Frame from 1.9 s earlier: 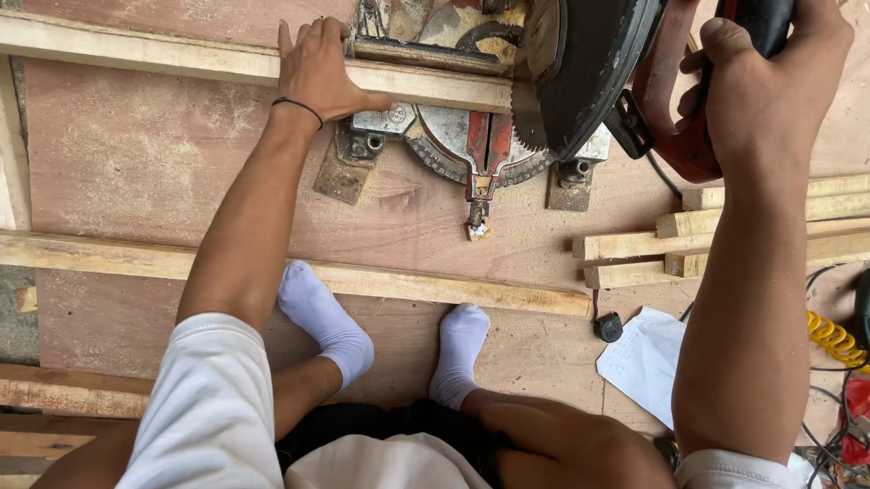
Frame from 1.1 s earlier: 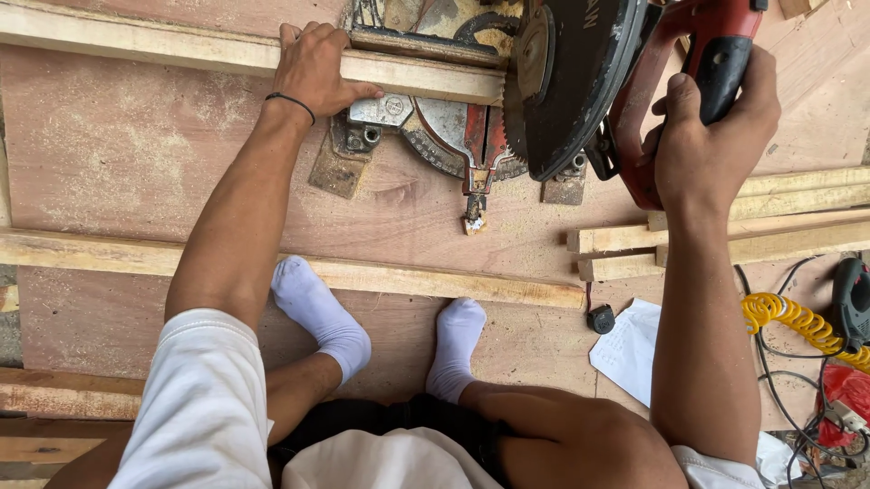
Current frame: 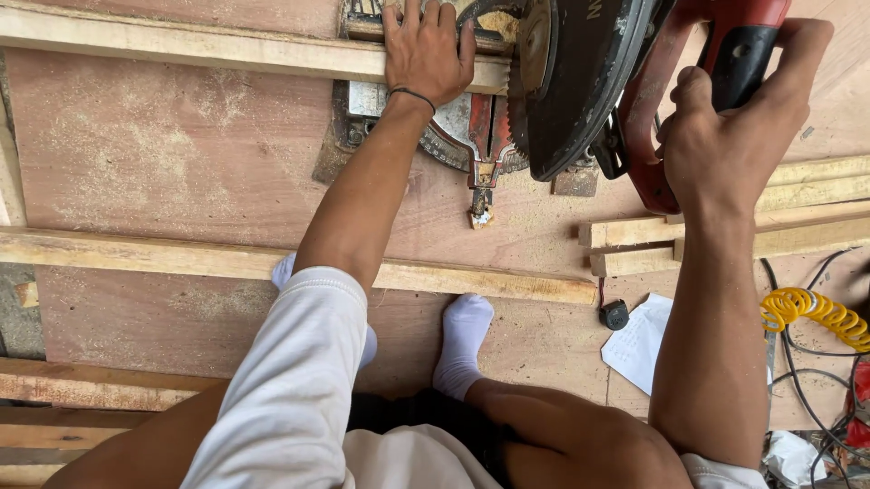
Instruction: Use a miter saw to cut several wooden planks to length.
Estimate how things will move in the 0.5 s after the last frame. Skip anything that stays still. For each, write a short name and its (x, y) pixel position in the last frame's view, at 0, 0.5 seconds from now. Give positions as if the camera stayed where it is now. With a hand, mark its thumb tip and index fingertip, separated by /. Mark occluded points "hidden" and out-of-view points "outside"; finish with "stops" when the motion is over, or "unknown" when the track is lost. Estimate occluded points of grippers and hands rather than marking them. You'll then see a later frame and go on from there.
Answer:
miter saw with red handle: (591, 82) (575, 74)
long pale wooden plank: (252, 49) (230, 51)
right hand: (709, 85)/(752, 55) (672, 100)/(707, 85)

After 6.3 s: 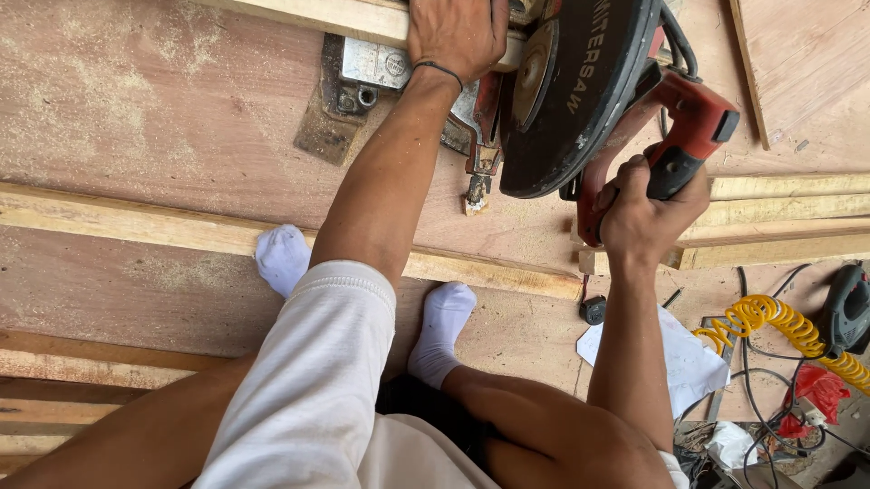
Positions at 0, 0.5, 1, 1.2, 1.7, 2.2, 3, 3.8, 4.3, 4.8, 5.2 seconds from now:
miter saw with red handle: (585, 95) (644, 99) outside stops
long pale wooden plank: hidden (260, 1) (253, 206) (289, 225) (289, 151) stops
long yellowish wooden plank: (782, 209) (782, 209) (782, 209) (755, 202) (757, 233) (708, 260) (837, 343) (101, 95) (321, 173) (268, 40) (258, 55)
right hand: (638, 159)/(642, 159) (714, 127)/(719, 126) unknown

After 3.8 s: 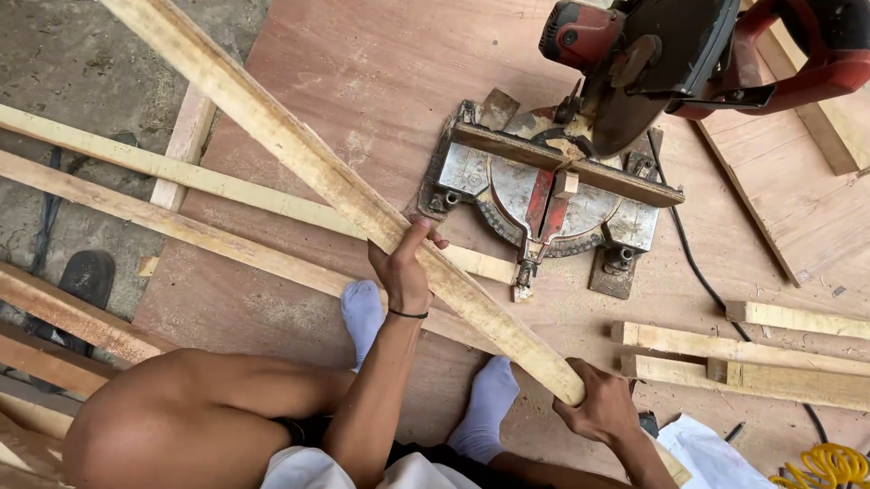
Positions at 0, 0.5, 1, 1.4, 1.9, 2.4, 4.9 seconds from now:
miter saw with red handle: (666, 61) (666, 61) (666, 61) (666, 61) hidden hidden (607, 137)
long yellowish wooden plank: (347, 190) (424, 244) (414, 187) (402, 201) (423, 172) (419, 169) (477, 184)
left hand: (429, 224)/(418, 217) (360, 201)/(362, 200) (362, 158)/(320, 146) (438, 232)/(427, 203) (453, 209)/(443, 177) (462, 207)/(460, 173) (483, 201)/(458, 175)
right hand: (558, 402)/(565, 366) (561, 323)/(597, 292) (507, 241)/(526, 215) (604, 219)/(627, 253) unknown

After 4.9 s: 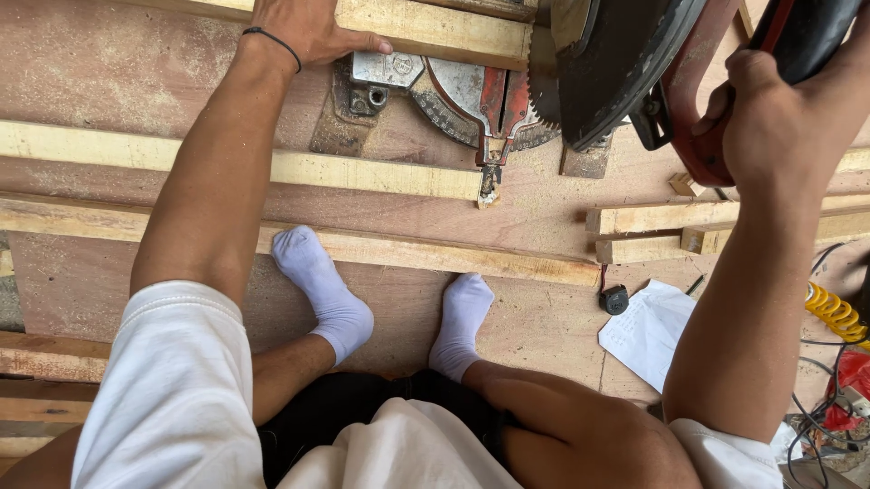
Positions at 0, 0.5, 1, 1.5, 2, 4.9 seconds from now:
miter saw with red handle: (639, 61) (624, 55) (610, 49) (593, 50) (590, 57) hidden
long yellowish wooden plank: (367, 19) (376, 26) (411, 27) (422, 27) (428, 25) (459, 25)
left hand: (383, 51)/(332, 3) (371, 21)/(334, 23) (386, 38)/(343, 28) (382, 49)/(340, 31) (387, 46)/(348, 31) (420, 32)/(389, 31)

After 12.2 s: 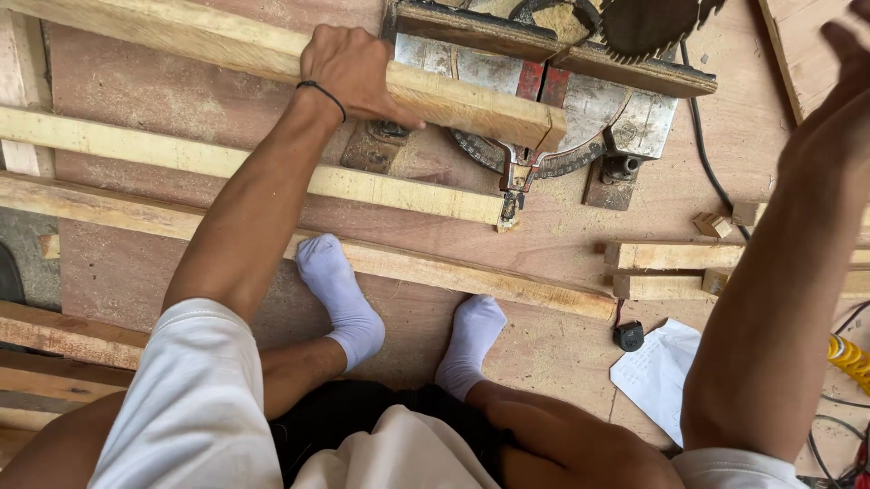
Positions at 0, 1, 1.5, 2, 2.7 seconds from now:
miter saw with red handle: (655, 27) (655, 27) (655, 27) (635, 32) (598, 41)
long yellowish wooden plank: (285, 57) (289, 89) (288, 25) (274, 16) (389, 21)
small square wooden offcut: (551, 129) (534, 199) (525, 235) stops
left hand: (418, 133)/(358, 86) (405, 180)/(362, 105) (408, 96)/(360, 27) (408, 83)/(367, 21) (420, 64)/(380, 1)
right hand: (865, 33)/(808, 50) (611, 216)/(595, 221) (867, 33)/(827, 10) unknown

